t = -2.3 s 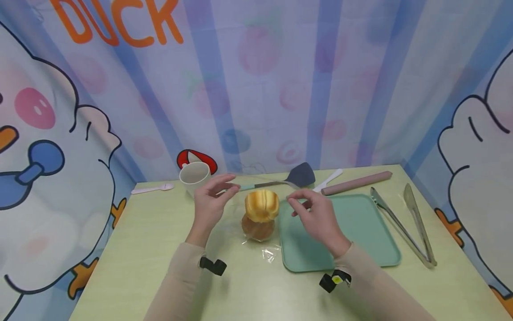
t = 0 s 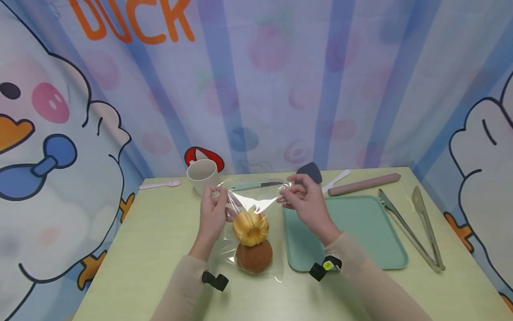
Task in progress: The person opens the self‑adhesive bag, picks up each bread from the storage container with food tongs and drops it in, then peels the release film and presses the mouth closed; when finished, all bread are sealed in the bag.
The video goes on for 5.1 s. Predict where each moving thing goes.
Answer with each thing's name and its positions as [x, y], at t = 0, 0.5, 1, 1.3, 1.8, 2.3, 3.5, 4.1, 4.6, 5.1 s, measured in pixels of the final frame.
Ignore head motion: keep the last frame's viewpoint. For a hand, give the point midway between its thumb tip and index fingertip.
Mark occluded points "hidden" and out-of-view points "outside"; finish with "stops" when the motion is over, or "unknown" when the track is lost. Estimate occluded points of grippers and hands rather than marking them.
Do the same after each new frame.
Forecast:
left hand: [227, 187] [224, 193] [229, 192] [230, 186] [270, 188] [272, 184] [260, 180] [273, 185] [267, 183] [262, 181]
right hand: [281, 183] [276, 189] [272, 188] [270, 187] stops

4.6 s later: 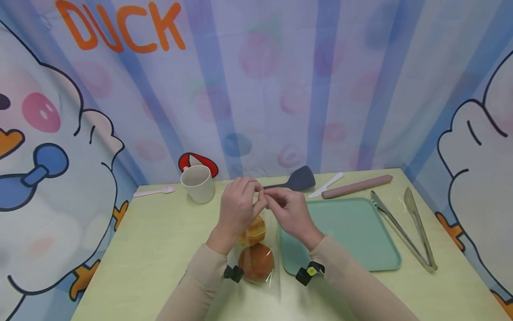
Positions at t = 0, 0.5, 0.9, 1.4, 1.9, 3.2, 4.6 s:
thin transparent release film strip: hidden hidden [256, 189] [252, 189] [239, 189] [198, 188] [134, 208]
left hand: [260, 187] [255, 185] [251, 185] [248, 186] [235, 186] [188, 189] [145, 200]
right hand: [261, 192] [260, 192] [265, 190] [268, 188] [269, 187] [272, 183] [273, 182]

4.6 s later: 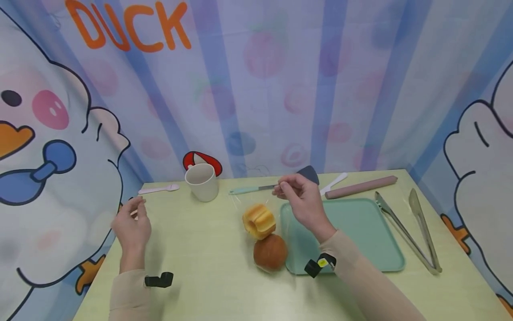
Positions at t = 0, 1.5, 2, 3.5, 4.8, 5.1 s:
clear plastic bag with two bread rolls: [263, 230] [259, 227] [256, 227] [254, 225] [257, 217] [258, 222]
left hand: [150, 197] [228, 187] [224, 188] [219, 188] [226, 191] [224, 187]
right hand: [277, 182] [282, 179] [281, 179] [285, 181] [288, 186] [291, 187]

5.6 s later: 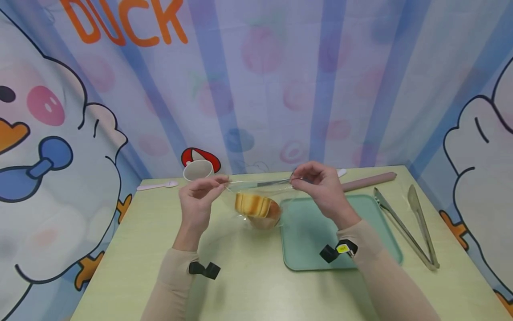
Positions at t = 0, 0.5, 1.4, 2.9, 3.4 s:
clear plastic bag with two bread rolls: [256, 209] [256, 218] [258, 220] [251, 228] [250, 234]
left hand: [225, 183] [227, 184] [237, 184] [223, 183] [225, 188]
right hand: [289, 178] [286, 177] [253, 197] [274, 181] [275, 186]

